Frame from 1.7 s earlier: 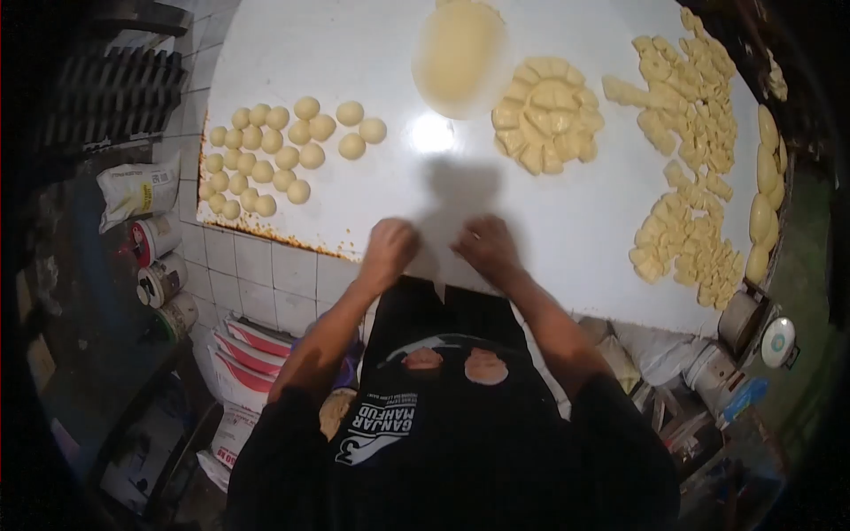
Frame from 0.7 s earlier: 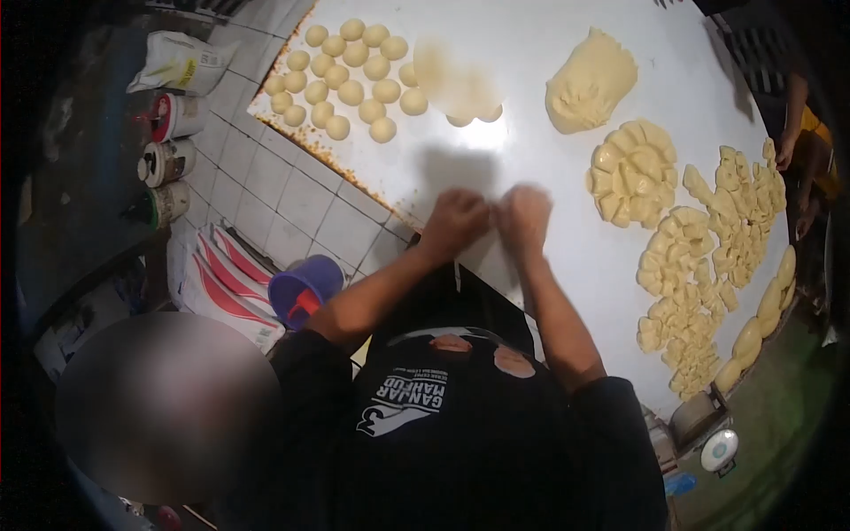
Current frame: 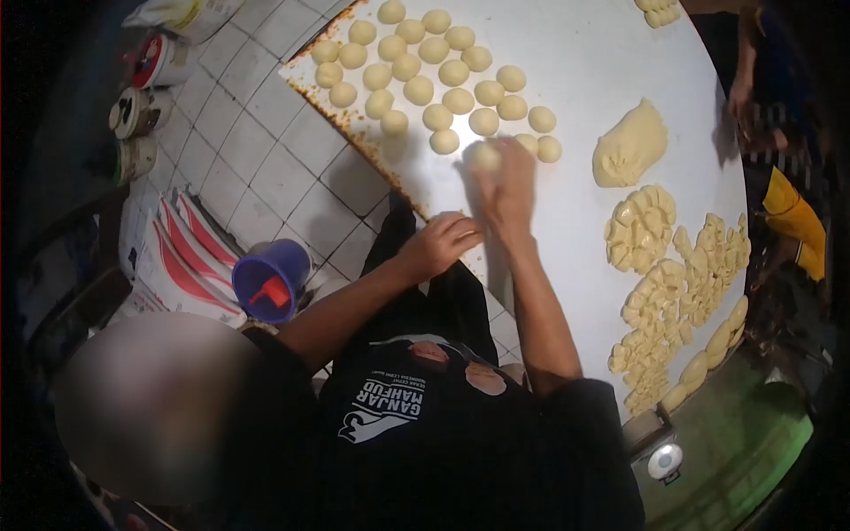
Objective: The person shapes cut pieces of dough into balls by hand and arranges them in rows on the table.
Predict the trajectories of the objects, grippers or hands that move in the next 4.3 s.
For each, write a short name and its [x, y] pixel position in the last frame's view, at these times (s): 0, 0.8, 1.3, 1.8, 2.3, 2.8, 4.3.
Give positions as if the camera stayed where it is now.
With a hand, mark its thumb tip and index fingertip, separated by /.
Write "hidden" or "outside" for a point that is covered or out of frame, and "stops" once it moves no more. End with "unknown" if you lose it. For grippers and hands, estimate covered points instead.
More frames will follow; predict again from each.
dough ball: hidden [611, 249] [553, 301] hidden hidden hidden [561, 174]
dough ball: hidden [626, 254] [482, 256] hidden hidden hidden hidden
left hand: [467, 249]/[478, 235] [611, 273]/[625, 260] [482, 263]/[490, 244] [539, 269]/[542, 266] [549, 235]/[549, 228] [539, 270]/[543, 263] [487, 254]/[497, 238]
right hand: [474, 167]/[497, 146] [626, 273]/[636, 263] [566, 302]/[575, 296] [546, 260]/[558, 265] [561, 264]/[570, 266] [551, 288]/[561, 292] [552, 246]/[561, 238]

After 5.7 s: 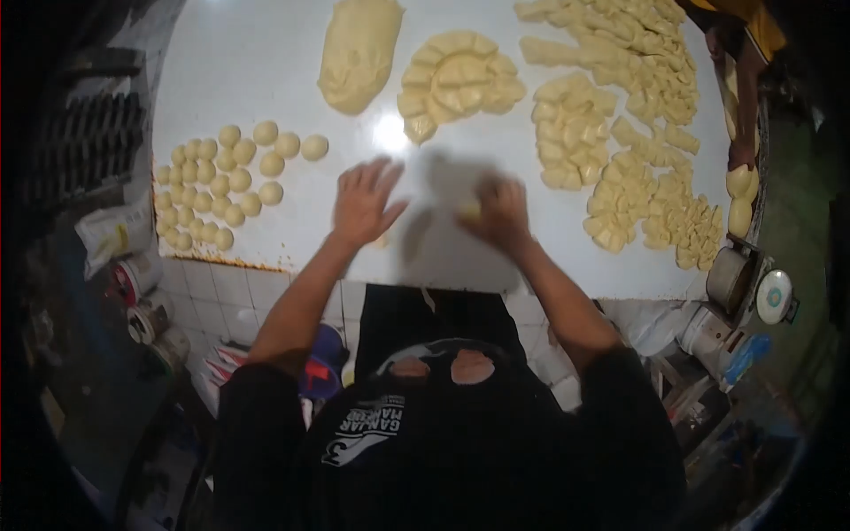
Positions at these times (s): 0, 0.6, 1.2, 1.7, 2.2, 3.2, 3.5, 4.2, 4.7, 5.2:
dough ball: [381, 239] hidden hidden hidden [337, 252] [257, 235] stops
dough ball: [469, 211] [475, 206] [482, 201] [439, 218] [395, 207] [298, 185] stops
left hand: [401, 202]/[398, 168] [373, 226]/[369, 219] [381, 241]/[374, 236] [340, 240]/[337, 234] [346, 255]/[303, 243] [396, 229]/[399, 216] [380, 263]/[367, 244] [393, 203]/[389, 198] [373, 222]/[363, 214] [384, 234]/[376, 230]
right hand: [466, 204]/[479, 194] [452, 229]/[466, 222] [460, 196]/[468, 181] [414, 225]/[416, 206] [401, 233]/[398, 214] [402, 259]/[408, 237] [399, 131]/[409, 113] [393, 186]/[409, 178] [429, 193]/[448, 190] [433, 213]/[429, 193]

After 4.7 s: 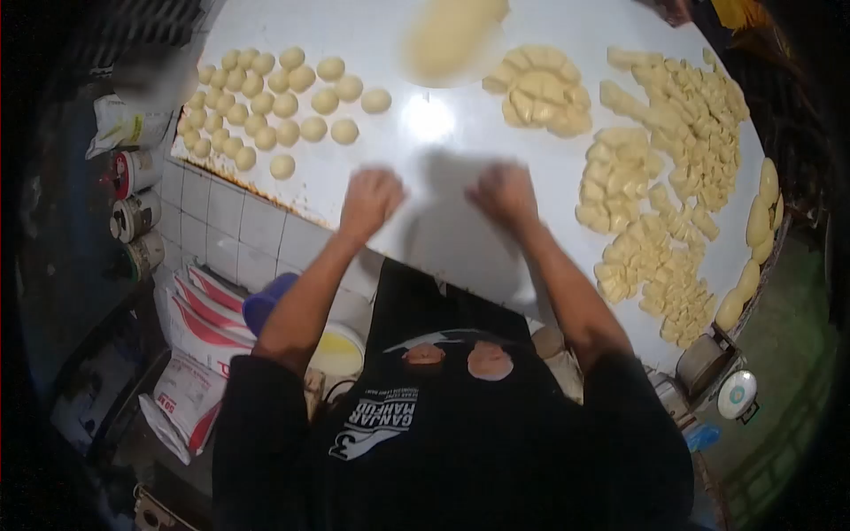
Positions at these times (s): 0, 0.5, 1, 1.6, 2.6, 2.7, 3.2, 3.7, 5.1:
left hand: [405, 194]/[398, 183] [413, 210]/[408, 204] [295, 212]/[291, 194] [494, 154]/[485, 128] [447, 200]/[441, 192] [423, 201]/[420, 193] [450, 198]/[443, 193] [423, 177]/[417, 167] [735, 456]/[764, 429]
right hand: [469, 187]/[489, 190] [468, 207]/[473, 186] [311, 186]/[319, 163] [539, 137]/[541, 136] [462, 188]/[477, 188] [467, 210]/[482, 211] [474, 182]/[483, 180] [505, 178]/[522, 175] [448, 164]/[451, 157]

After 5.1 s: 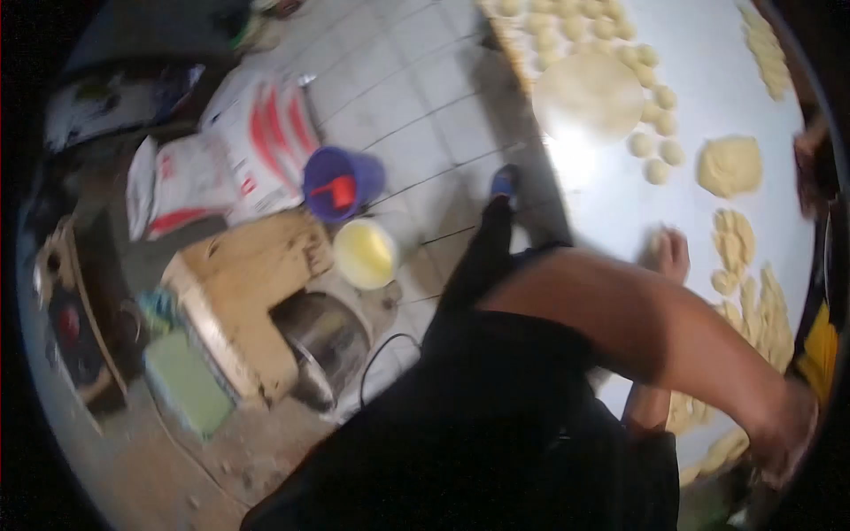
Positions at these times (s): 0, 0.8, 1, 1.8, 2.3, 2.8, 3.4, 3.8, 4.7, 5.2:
dough ball: hidden [649, 239] [640, 235] [605, 175] [579, 138] stops
right hand: [662, 237]/[661, 232] [680, 275]/[672, 266] [682, 210]/[663, 191] [609, 268]/[624, 251] [686, 262]/[692, 263] [673, 328]/[676, 329] [641, 283]/[647, 286] [645, 275]/[650, 282] [650, 291]/[661, 288] [611, 263]/[625, 259]

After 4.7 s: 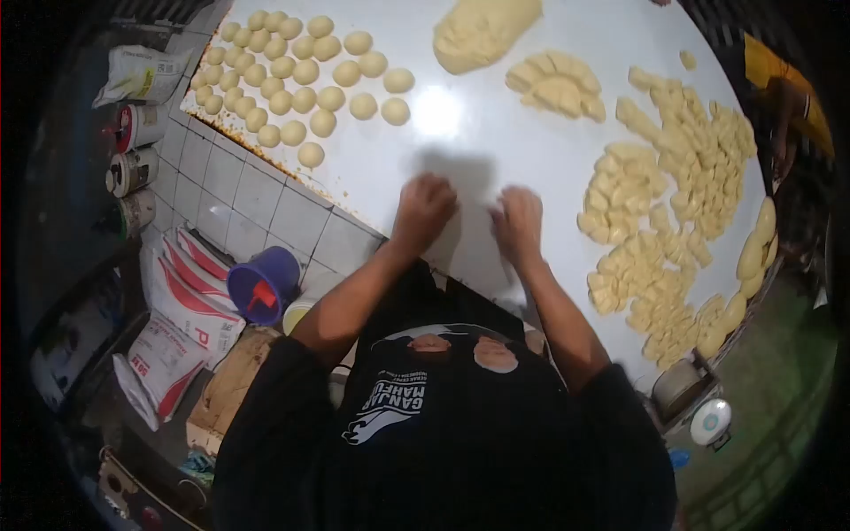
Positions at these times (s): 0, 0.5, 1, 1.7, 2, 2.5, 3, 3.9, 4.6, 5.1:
dough ball: hidden hidden hidden hidden [590, 129] [435, 224] hidden hidden hidden hidden
left hand: [448, 202]/[451, 196] [400, 211]/[394, 179] [403, 235]/[403, 213] [406, 203]/[407, 189] [526, 209]/[525, 194] [445, 234]/[446, 206] [439, 220]/[444, 205] [472, 200]/[471, 194] [425, 176]/[431, 163] [436, 210]/[430, 203]
right hand: [492, 209]/[500, 198] [431, 216]/[442, 203] [447, 162]/[465, 161] [510, 194]/[515, 188] [590, 137]/[598, 143] [581, 110]/[593, 105] [482, 230]/[500, 219] [495, 202]/[509, 195] [475, 175]/[487, 167] [473, 211]/[478, 189]

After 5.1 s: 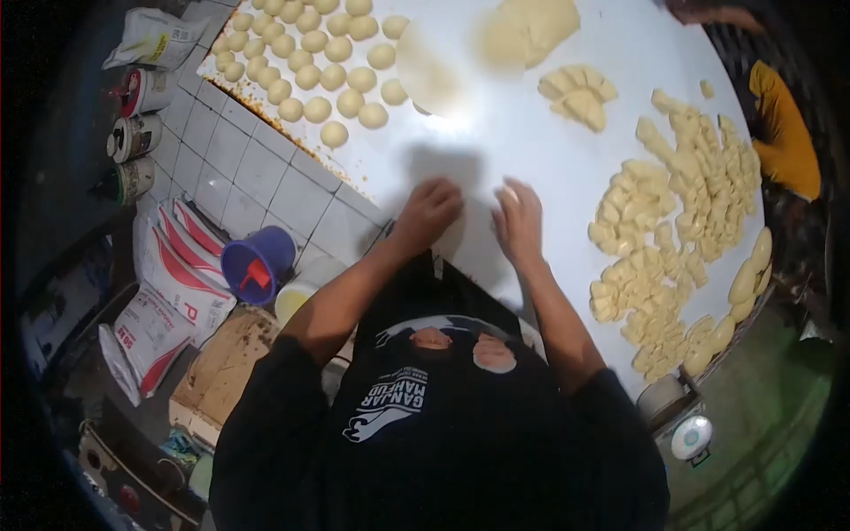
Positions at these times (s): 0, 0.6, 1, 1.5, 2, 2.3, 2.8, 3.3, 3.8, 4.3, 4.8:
dough ball: hidden [585, 104] [512, 249] hidden hidden hidden hidden hidden hidden [401, 122] [401, 122]
dough ball: hidden hidden [574, 105] [529, 245] hidden hidden hidden hidden hidden [496, 141] [469, 108]
left hand: [457, 205]/[453, 197] [397, 137]/[407, 108] [506, 250]/[507, 237] [451, 195]/[474, 168] [485, 201]/[486, 194] [497, 193]/[496, 183] [462, 170]/[457, 166] [463, 211]/[458, 199] [454, 166]/[448, 158] [428, 217]/[433, 205] [405, 242]/[395, 208]
right hand: [492, 210]/[501, 189] [589, 120]/[602, 115] [525, 252]/[526, 239] [534, 233]/[544, 220] [491, 192]/[509, 192] [506, 178]/[520, 177] [538, 187]/[552, 186] [526, 213]/[526, 205] [501, 202]/[496, 178] [472, 158]/[480, 133] [453, 161]/[469, 158]

